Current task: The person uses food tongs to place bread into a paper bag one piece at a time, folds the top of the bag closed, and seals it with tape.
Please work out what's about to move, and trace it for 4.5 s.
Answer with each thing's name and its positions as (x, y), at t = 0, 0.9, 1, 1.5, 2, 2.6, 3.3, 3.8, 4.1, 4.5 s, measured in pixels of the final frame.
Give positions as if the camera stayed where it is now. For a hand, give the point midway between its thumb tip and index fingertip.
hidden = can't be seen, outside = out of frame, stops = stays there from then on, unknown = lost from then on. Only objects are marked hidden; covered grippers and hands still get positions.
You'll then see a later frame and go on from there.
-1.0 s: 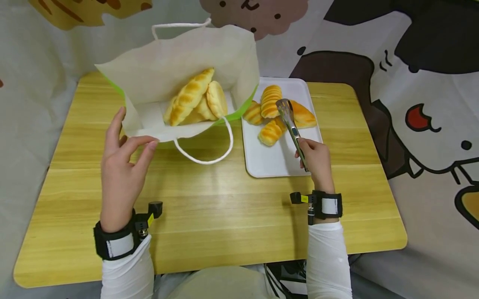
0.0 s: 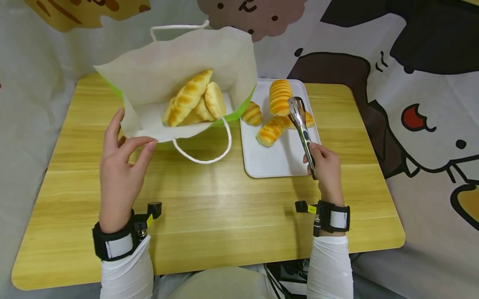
metal food tongs: (303, 135) (326, 126) (328, 124) (327, 121) (316, 124) (284, 129) (249, 114) (219, 110) (205, 102) (189, 98)
orange ridged spiral bread roll: (281, 97) (304, 74) (306, 69) (298, 56) (275, 57) (228, 81) (193, 93) (171, 110) (166, 112) (155, 114)
right hand: (311, 145) (332, 142) (335, 141) (336, 140) (328, 143) (303, 146) (272, 127) (239, 117) (225, 108) (210, 102)

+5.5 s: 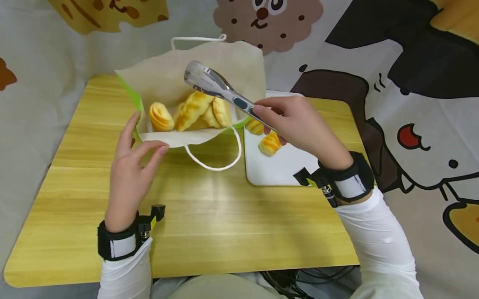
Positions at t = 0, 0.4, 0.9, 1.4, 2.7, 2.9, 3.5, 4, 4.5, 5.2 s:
metal food tongs: (234, 98) (256, 107) (295, 101) (301, 106) (308, 142) (307, 145) (309, 159) (302, 162) (294, 165) (295, 161)
right hand: (255, 113) (279, 121) (315, 116) (318, 113) (315, 151) (314, 156) (315, 168) (310, 170) (304, 173) (303, 168)

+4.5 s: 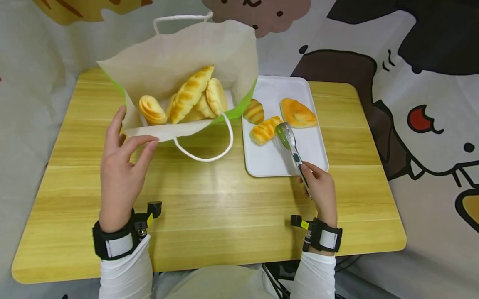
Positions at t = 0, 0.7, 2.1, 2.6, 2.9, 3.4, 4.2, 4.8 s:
metal food tongs: (294, 155) (295, 151) (296, 156) (299, 160) (308, 158) (328, 148) (315, 97) (241, 92)
golden twisted bread: (266, 130) (262, 131) (261, 132) (265, 132) (275, 126) (296, 108) (253, 51) (176, 82)
right hand: (305, 164) (304, 159) (305, 163) (308, 165) (318, 165) (338, 157) (332, 112) (261, 102)

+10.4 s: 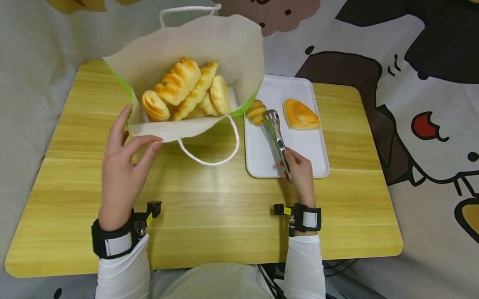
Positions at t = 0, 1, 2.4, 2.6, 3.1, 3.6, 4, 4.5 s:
metal food tongs: (278, 142) (275, 142) (323, 141) (334, 137) (344, 120) (296, 114) (279, 117) (268, 118)
round striped bun: (256, 113) (256, 112) (305, 93) (317, 84) (322, 45) (240, 52) (222, 69) (212, 83)
right hand: (288, 149) (284, 155) (330, 157) (341, 154) (352, 141) (317, 136) (299, 137) (290, 132)

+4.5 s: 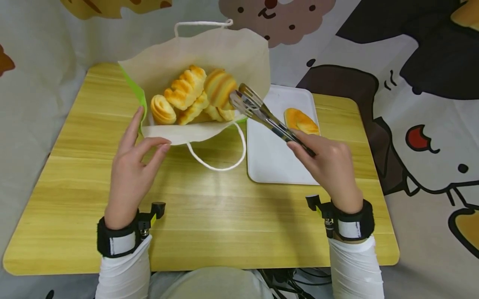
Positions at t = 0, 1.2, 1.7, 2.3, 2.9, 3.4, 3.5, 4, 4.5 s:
metal food tongs: (273, 125) (253, 117) (258, 114) (271, 106) (292, 104) (315, 116) (318, 120) (320, 140) (313, 153)
round striped bun: (221, 90) (210, 101) (211, 106) stops
right hand: (294, 139) (272, 127) (277, 126) (289, 121) (305, 122) (322, 135) (324, 138) (324, 153) (318, 165)

